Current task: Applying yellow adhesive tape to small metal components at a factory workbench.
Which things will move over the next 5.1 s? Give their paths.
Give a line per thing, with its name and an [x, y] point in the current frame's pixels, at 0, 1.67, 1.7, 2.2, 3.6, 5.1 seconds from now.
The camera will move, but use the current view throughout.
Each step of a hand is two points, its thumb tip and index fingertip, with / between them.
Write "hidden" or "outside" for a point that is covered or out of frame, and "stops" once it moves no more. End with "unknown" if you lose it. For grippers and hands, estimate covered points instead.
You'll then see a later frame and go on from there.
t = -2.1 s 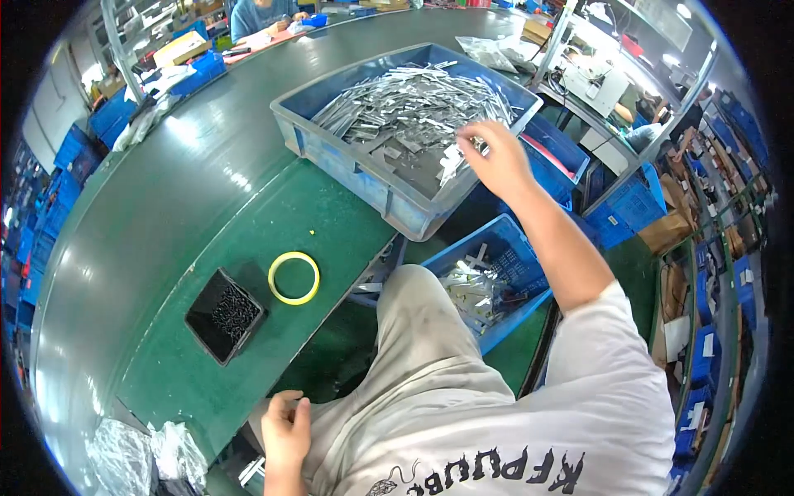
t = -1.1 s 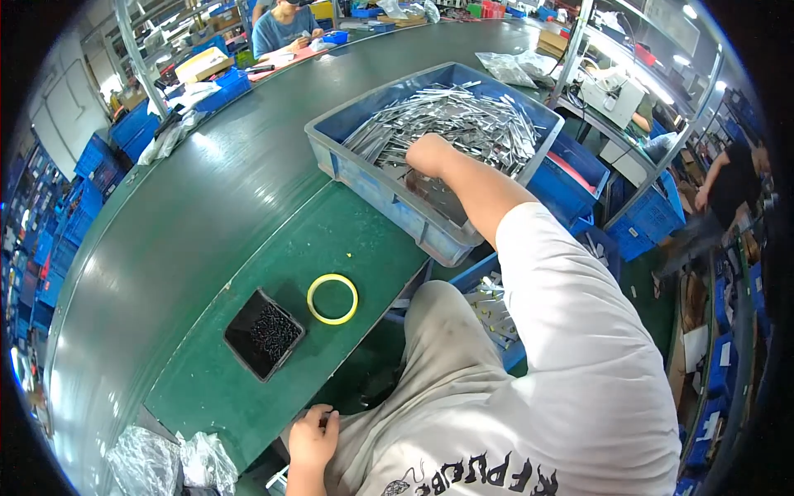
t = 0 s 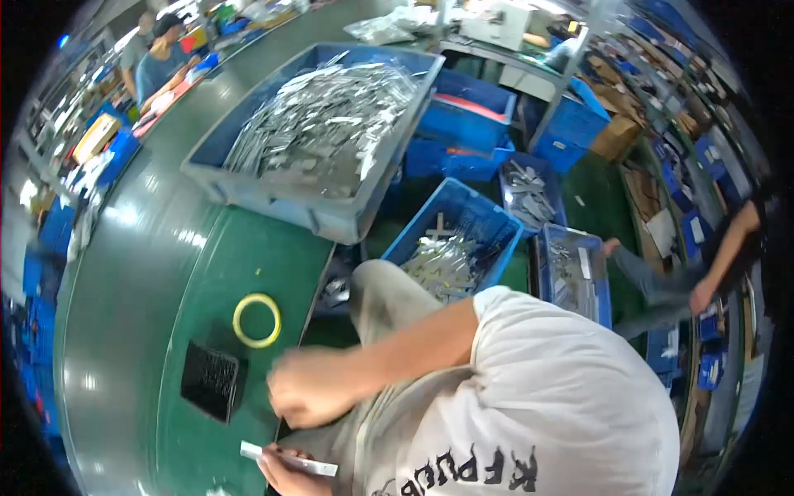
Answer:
yellow tape roll: [257, 320] [308, 413] [309, 413] [306, 412] hidden [332, 410]
flat metal strip with holes: [289, 460] [294, 451] [294, 451] [296, 449] hidden [329, 430]
left hand: [260, 451]/[269, 445] [318, 441]/[297, 433] [318, 441]/[297, 433] [316, 439]/[304, 437] [339, 430]/[341, 432] [323, 428]/[347, 435]
right hand: [301, 417]/[299, 408] [355, 408]/[340, 412] [355, 408]/[340, 412] [355, 405]/[339, 410] [356, 424]/[329, 417] [332, 412]/[331, 411]

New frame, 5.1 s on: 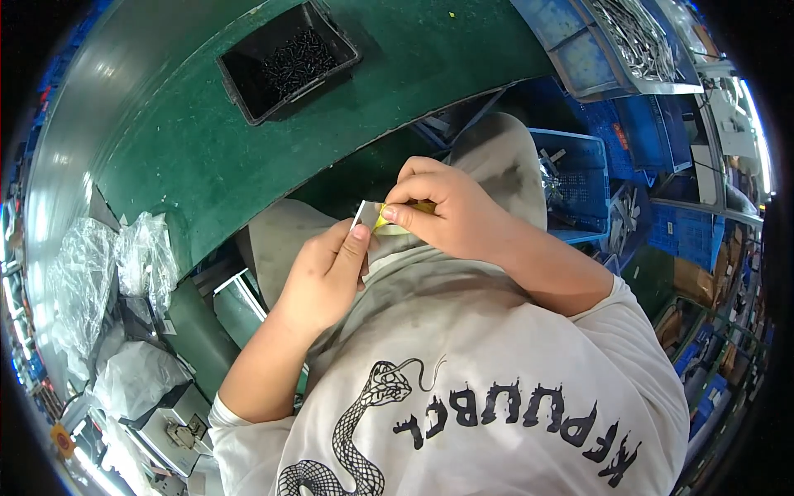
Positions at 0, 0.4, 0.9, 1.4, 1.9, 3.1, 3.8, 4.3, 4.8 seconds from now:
yellow tape roll: [407, 213] [407, 213] [415, 213] [398, 204] [394, 193] [418, 184] [418, 182] [430, 181] [430, 179]
flat metal strip with holes: [363, 232] [365, 232] [363, 238] [344, 223] [337, 222] [345, 219] [342, 211] [334, 221] [338, 236]
left hand: [361, 224]/[373, 253] [365, 228]/[372, 255] [377, 255]/[361, 235] [352, 229]/[339, 198] [345, 224]/[336, 187] [364, 239]/[331, 189] [342, 220]/[340, 186] [328, 217]/[336, 186] [331, 216]/[342, 191]
right hand: [391, 214]/[389, 212] [391, 217]/[390, 214] [393, 227]/[384, 205] [396, 233]/[378, 196] [401, 234]/[376, 207] [413, 227]/[378, 201] [410, 226]/[372, 198] [418, 220]/[376, 189] [419, 217]/[375, 187]

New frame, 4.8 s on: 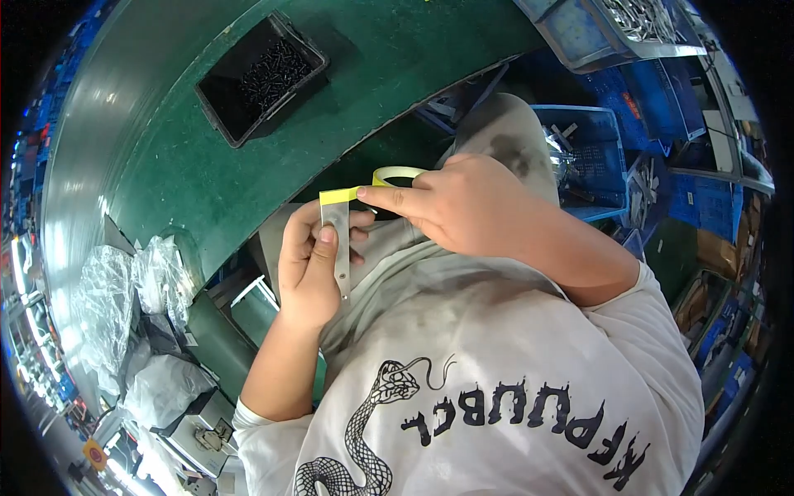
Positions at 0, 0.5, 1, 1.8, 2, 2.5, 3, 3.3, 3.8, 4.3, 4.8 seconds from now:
yellow tape roll: [408, 184] [412, 135] [341, 10] [330, 16] [332, 17] [325, 22] [327, 19] [386, 27] [393, 37] stops
flat metal strip with holes: [336, 243] [350, 236] [313, 97] [304, 102] [306, 101] [305, 99] [301, 93] [247, 130] [385, 226] hidden hidden
left hand: [326, 224]/[336, 198] [339, 172]/[341, 193] [279, 29]/[288, 46] [268, 34]/[277, 51] [271, 35]/[279, 53] [277, 35]/[287, 52] [271, 35]/[280, 53] [207, 53]/[232, 67] [354, 185]/[378, 201] [434, 252]/[441, 190] [275, 205]/[268, 214]
right hand: [417, 215]/[367, 191] [422, 170]/[369, 167] [352, 26]/[313, 27] [340, 32]/[300, 39] [344, 34]/[305, 42] [341, 35]/[301, 41] [342, 33]/[306, 37] [385, 66]/[355, 59] [398, 283]/[374, 239] [533, 206]/[532, 187] [642, 35]/[640, 24]

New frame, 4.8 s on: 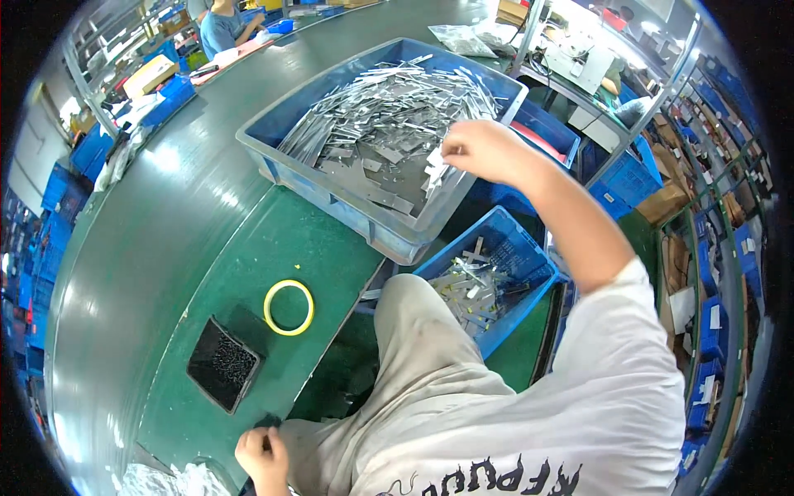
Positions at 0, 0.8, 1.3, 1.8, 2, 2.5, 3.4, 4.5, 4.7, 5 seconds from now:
yellow tape roll: [289, 308] [289, 308] [289, 308] [307, 329] [316, 367] [320, 402] [322, 406] [326, 412] stops
flat metal strip with holes: hidden [338, 125] [313, 444] [317, 446] [299, 425] [309, 431] [310, 431] [318, 453] [320, 462] [307, 439]
left hand: [267, 435]/[265, 441] [274, 434]/[272, 438] [310, 437]/[318, 429] [303, 428]/[305, 423] [295, 423]/[298, 417] [305, 432]/[304, 420] [309, 433]/[308, 421] [296, 427]/[314, 440] [299, 431]/[314, 440] [307, 427]/[312, 420]
right hand: [450, 166]/[445, 156] [369, 85]/[364, 81] [293, 403]/[293, 397] [324, 349]/[320, 344] [341, 382]/[336, 379] [345, 414]/[345, 406] [347, 414]/[346, 407] [352, 425]/[336, 416] [351, 427]/[324, 416] [351, 427]/[321, 419]

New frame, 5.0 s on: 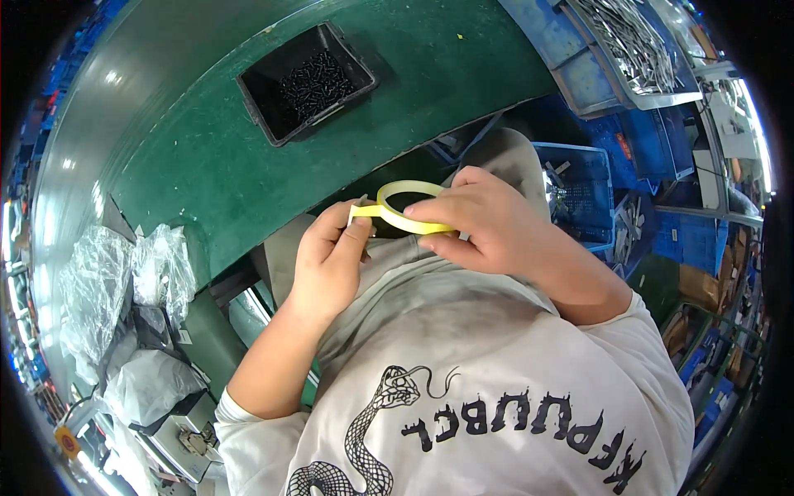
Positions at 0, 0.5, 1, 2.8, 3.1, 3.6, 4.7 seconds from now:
yellow tape roll: [416, 207] [423, 202] [414, 207] [424, 197] [433, 71] [360, 43] [352, 35]
flat metal strip with holes: [352, 233] [361, 234] [351, 229] [367, 258] [364, 164] [320, 113] [313, 101]
left hand: [364, 216]/[372, 211] [362, 216]/[360, 210] [372, 227]/[362, 201] [365, 210]/[385, 229] [350, 88]/[363, 118] [315, 40]/[324, 63] [312, 29]/[316, 57]
right hand: [430, 240]/[409, 208] [427, 234]/[405, 207] [420, 236]/[399, 210] [434, 222]/[406, 212] [434, 106]/[394, 105] [383, 54]/[353, 56] [382, 42]/[341, 48]

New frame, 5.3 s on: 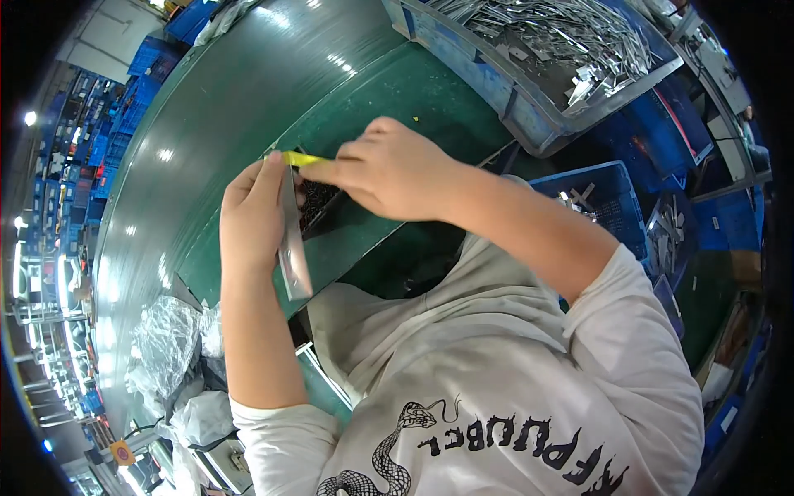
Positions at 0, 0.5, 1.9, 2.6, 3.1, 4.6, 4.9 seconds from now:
yellow tape roll: [316, 162] [315, 285] [332, 296] [335, 300] [336, 304] [363, 178] [325, 158]
flat metal strip with holes: [292, 229] [281, 344] [301, 358] [310, 363] [311, 366] [340, 266] [335, 219]
small gray cutter blade: hidden [342, 166] [388, 213] [297, 129] [308, 152] hidden hidden
left hand: [270, 153]/[293, 174] [271, 275]/[290, 297] [284, 300]/[306, 319] [293, 306]/[314, 327] [297, 311]/[318, 330] [307, 203]/[330, 222] [298, 165]/[317, 181]
right hand: [349, 185]/[311, 174] [355, 156]/[348, 139] [396, 229]/[388, 206] [296, 134]/[288, 116] [314, 157]/[309, 145] [362, 213]/[339, 206] [339, 163]/[328, 162]

